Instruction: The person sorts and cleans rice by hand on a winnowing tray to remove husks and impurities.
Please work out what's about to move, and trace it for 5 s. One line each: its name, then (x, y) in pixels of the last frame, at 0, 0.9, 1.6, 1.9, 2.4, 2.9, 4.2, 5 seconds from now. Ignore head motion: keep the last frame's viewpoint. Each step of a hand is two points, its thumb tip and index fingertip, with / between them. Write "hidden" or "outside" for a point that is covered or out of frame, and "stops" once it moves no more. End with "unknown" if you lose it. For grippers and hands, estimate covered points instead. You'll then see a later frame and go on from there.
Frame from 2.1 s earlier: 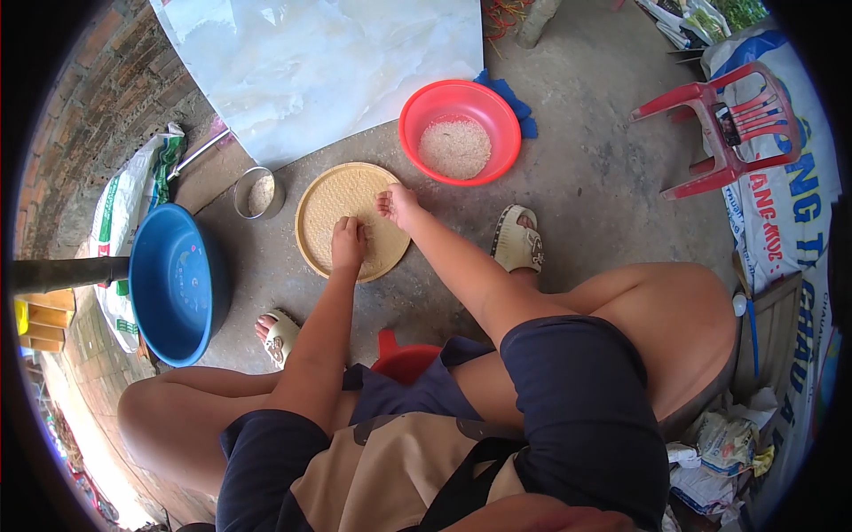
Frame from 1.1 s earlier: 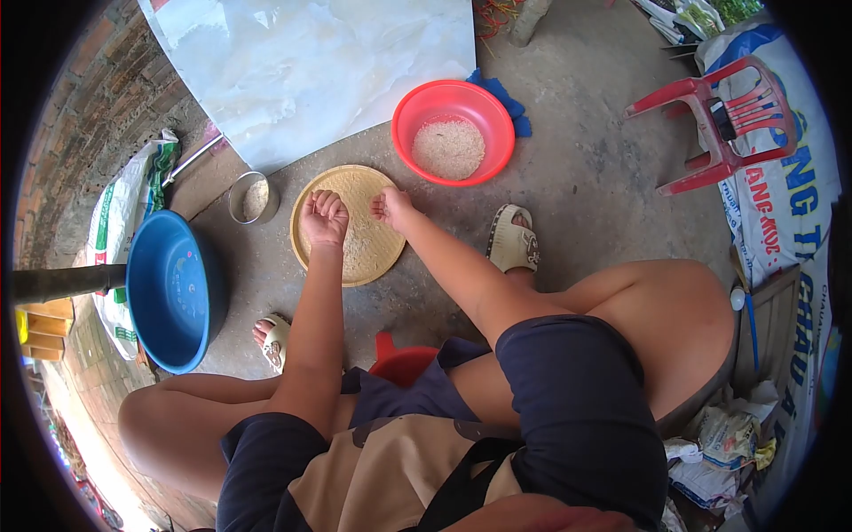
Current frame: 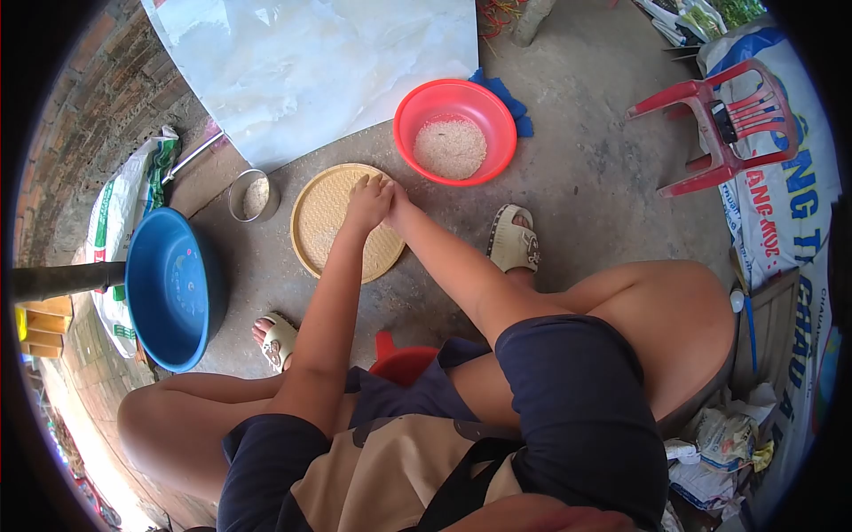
rice grains and husks: (328, 245) (345, 247) (340, 241) stops
left hand: (390, 184)/(381, 178) (366, 247)/(353, 225) (343, 203)/(345, 204) (333, 199)/(336, 200) (329, 191)/(330, 213) (349, 185)/(354, 197) (353, 183)/(357, 163) (339, 180)/(360, 167)
right hand: (382, 175)/(374, 176) (385, 187)/(377, 196) (382, 188)/(374, 198) (382, 188)/(373, 199) (383, 190)/(373, 199) (377, 191)/(368, 200) stops

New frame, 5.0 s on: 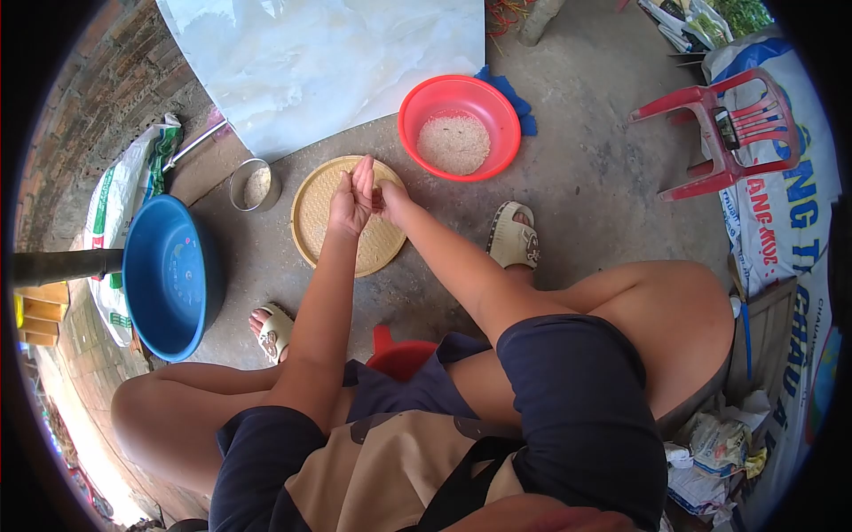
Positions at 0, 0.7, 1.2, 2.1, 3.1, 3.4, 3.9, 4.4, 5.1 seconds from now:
left hand: (342, 171)/(363, 159) (368, 171)/(362, 157) (319, 183)/(336, 165) (325, 194)/(330, 196) (253, 179)/(260, 165) (242, 177)/(247, 172) (264, 153)/(256, 151) (345, 210)/(334, 190) (363, 231)/(362, 225)
right hand: (375, 181)/(367, 191) (366, 165)/(349, 174) (321, 192)/(313, 179) (367, 202)/(376, 171) unknown

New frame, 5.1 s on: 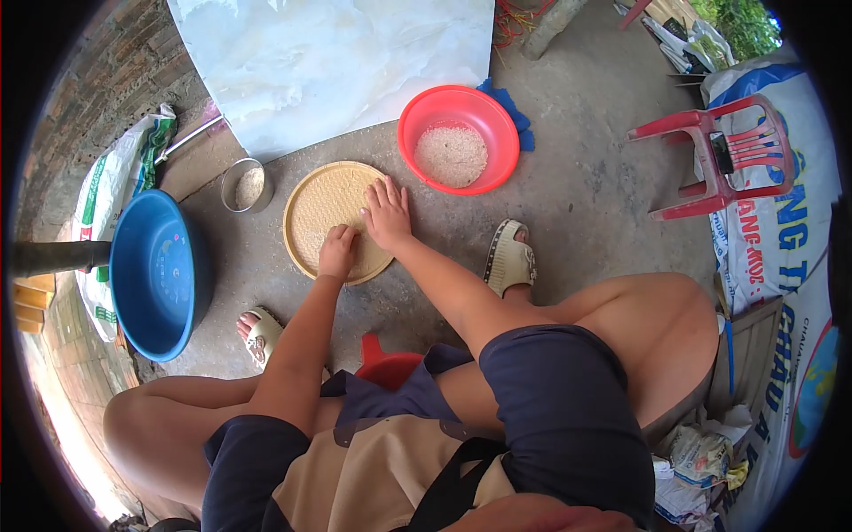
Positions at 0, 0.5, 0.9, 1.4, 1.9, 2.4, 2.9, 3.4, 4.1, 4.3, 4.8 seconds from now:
left hand: (356, 239)/(356, 233) (364, 208)/(364, 201) (361, 221)/(344, 198) (361, 240)/(353, 213) (347, 235)/(344, 233) (325, 186)/(329, 186) (327, 187)/(325, 205) (338, 189)/(339, 188) (332, 190)/(345, 178) (330, 189)/(344, 176) (316, 192)/(317, 207)
right hand: (362, 211)/(371, 185) (366, 186)/(349, 195) (380, 188)/(371, 199) (375, 195)/(369, 208) (375, 194)/(368, 210) (376, 193)/(366, 210) (376, 195)/(367, 211) (377, 191)/(366, 204) (319, 195)/(324, 197) (331, 196)/(330, 191) (362, 224)/(367, 193)

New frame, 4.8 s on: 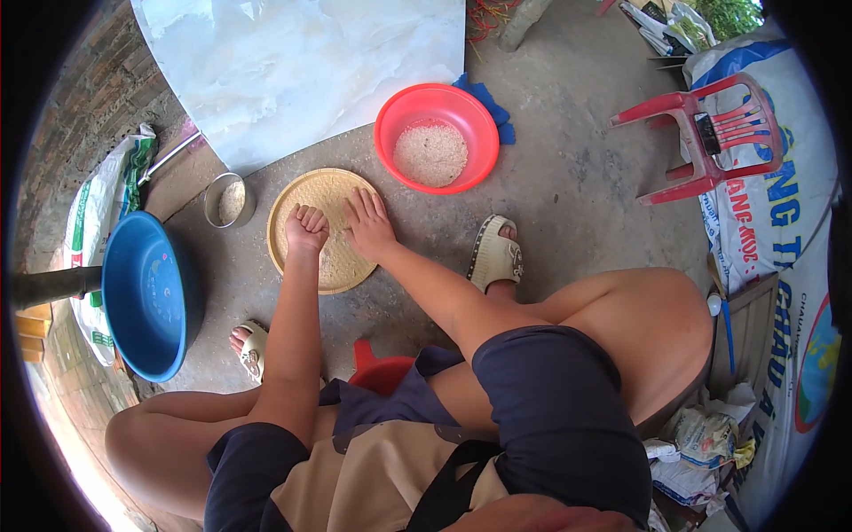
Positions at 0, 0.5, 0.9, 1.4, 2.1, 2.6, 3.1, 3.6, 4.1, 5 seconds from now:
left hand: (296, 202)/(298, 217) (221, 190)/(227, 188) (234, 185)/(230, 184) (291, 190)/(304, 193) (303, 211)/(320, 206) (297, 201)/(311, 193) (279, 202)/(292, 193) (296, 206)/(309, 198) (307, 207)/(321, 199) (302, 216)/(315, 206)
right hand: (344, 231)/(347, 200) (343, 229)/(347, 197) (342, 229)/(345, 198) (333, 271)/(320, 247) (343, 230)/(342, 228) (314, 222)/(312, 207) (338, 253)/(329, 245) (341, 233)/(338, 230) (335, 210)/(339, 200) (353, 246)/(350, 241)

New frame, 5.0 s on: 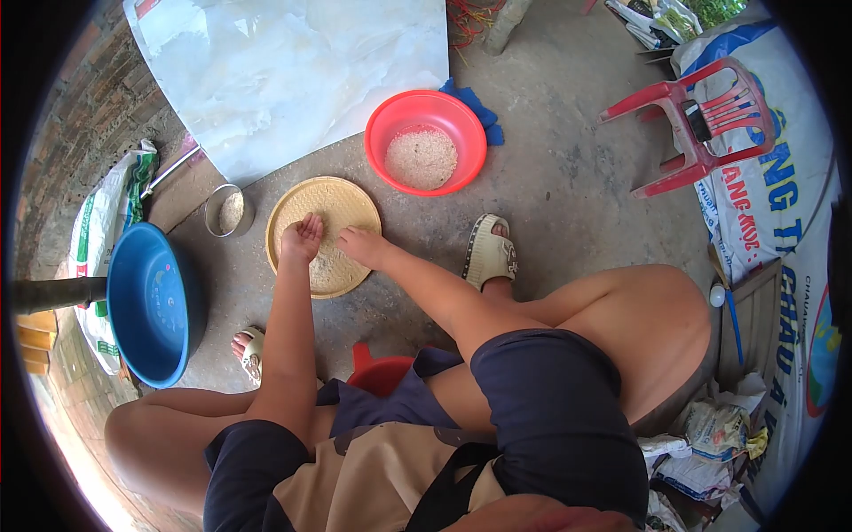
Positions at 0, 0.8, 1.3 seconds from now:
right hand: (347, 250)/(345, 246) (334, 243)/(335, 228) (339, 260)/(335, 256)

